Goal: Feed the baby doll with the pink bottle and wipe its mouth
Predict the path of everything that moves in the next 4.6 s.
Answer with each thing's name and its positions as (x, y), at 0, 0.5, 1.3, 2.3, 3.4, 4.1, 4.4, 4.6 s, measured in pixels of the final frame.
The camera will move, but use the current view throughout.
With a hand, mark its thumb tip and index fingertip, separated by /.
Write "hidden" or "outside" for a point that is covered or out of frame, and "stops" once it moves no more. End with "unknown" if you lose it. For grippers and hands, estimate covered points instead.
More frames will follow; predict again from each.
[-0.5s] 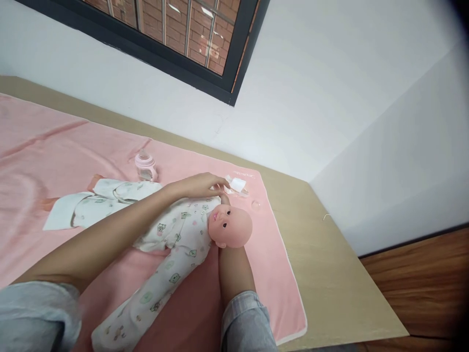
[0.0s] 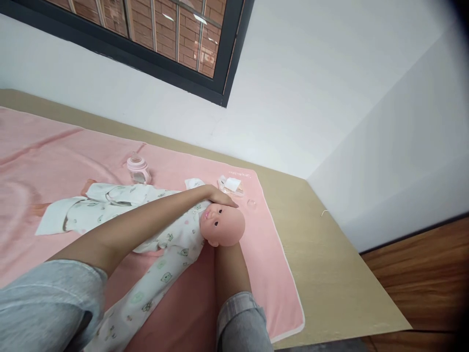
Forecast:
white wipe: (232, 184) (232, 184) (232, 184) (224, 218) (210, 221) (210, 221) (212, 218) (214, 215)

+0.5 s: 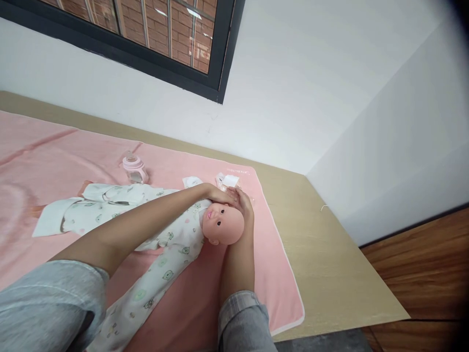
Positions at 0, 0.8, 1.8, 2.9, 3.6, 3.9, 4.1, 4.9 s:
white wipe: (230, 181) (230, 181) (222, 215) (208, 218) (208, 218) (210, 216) (212, 213) (217, 209)
left hand: (237, 207)/(232, 215) (234, 192)/(232, 197) (214, 220)/(212, 217) (206, 215)/(202, 216) (204, 215)/(202, 221) (206, 210)/(205, 217) (206, 207)/(207, 214) (207, 203)/(217, 211)
right hand: (234, 187)/(227, 190) (242, 187)/(238, 187) (229, 213)/(232, 206) (237, 193)/(234, 193) stops

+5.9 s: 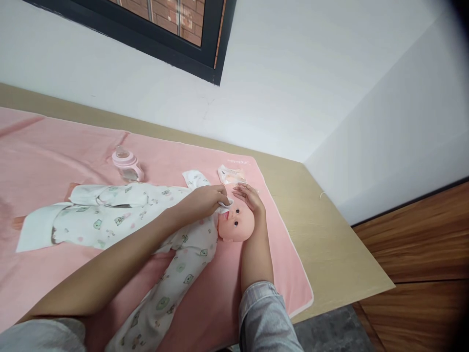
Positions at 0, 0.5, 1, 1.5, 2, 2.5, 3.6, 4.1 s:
white wipe: (225, 206) (222, 217) (221, 216) (222, 208) (223, 204) (227, 212) (209, 181) (209, 178)
left hand: (216, 202)/(226, 211) (218, 215)/(216, 221) (217, 213)/(216, 220) (217, 206)/(219, 210) (217, 201)/(228, 204) (221, 212)/(223, 222) (197, 183)/(205, 183) (187, 178)/(191, 176)
right hand: (239, 186)/(240, 185) (240, 186)/(239, 185) (239, 187)/(239, 185) (239, 186)/(239, 185) (240, 186)/(239, 185) (240, 186)/(240, 185) (215, 188)/(206, 191) (215, 183)/(210, 183)

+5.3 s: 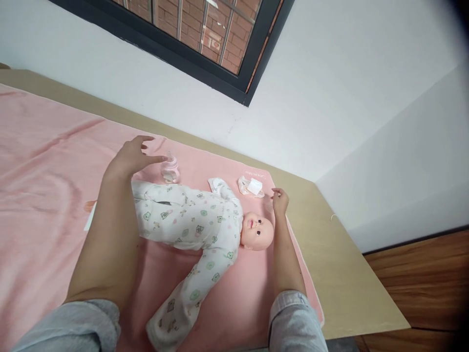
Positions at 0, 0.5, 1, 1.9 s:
pink baby bottle: (170, 171) (171, 168) (190, 173) (240, 184)
clear bottle cap: (270, 200) (270, 204) (271, 205) (287, 181)
left hand: (169, 159)/(151, 141) (175, 175)/(171, 163) unknown
right hand: (277, 193)/(272, 190) (267, 202)/(276, 197) (267, 206)/(278, 199) (279, 187)/(296, 168)

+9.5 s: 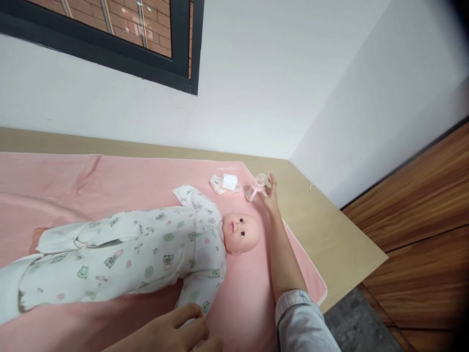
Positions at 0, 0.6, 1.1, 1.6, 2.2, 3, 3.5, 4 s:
pink baby bottle: (256, 188) (255, 188) (252, 180) (217, 192) (207, 195) (125, 176) (111, 188) (113, 193)
clear bottle cap: (262, 181) (262, 181) (260, 170) (228, 173) (220, 184) (261, 181) (253, 196) (254, 196)
right hand: (257, 191)/(270, 175) (253, 191)/(269, 175) (249, 184)/(273, 162) (217, 209)/(243, 156) (217, 213)/(224, 165) (254, 182)/(266, 174) (250, 200)/(260, 188) (249, 199)/(261, 189)

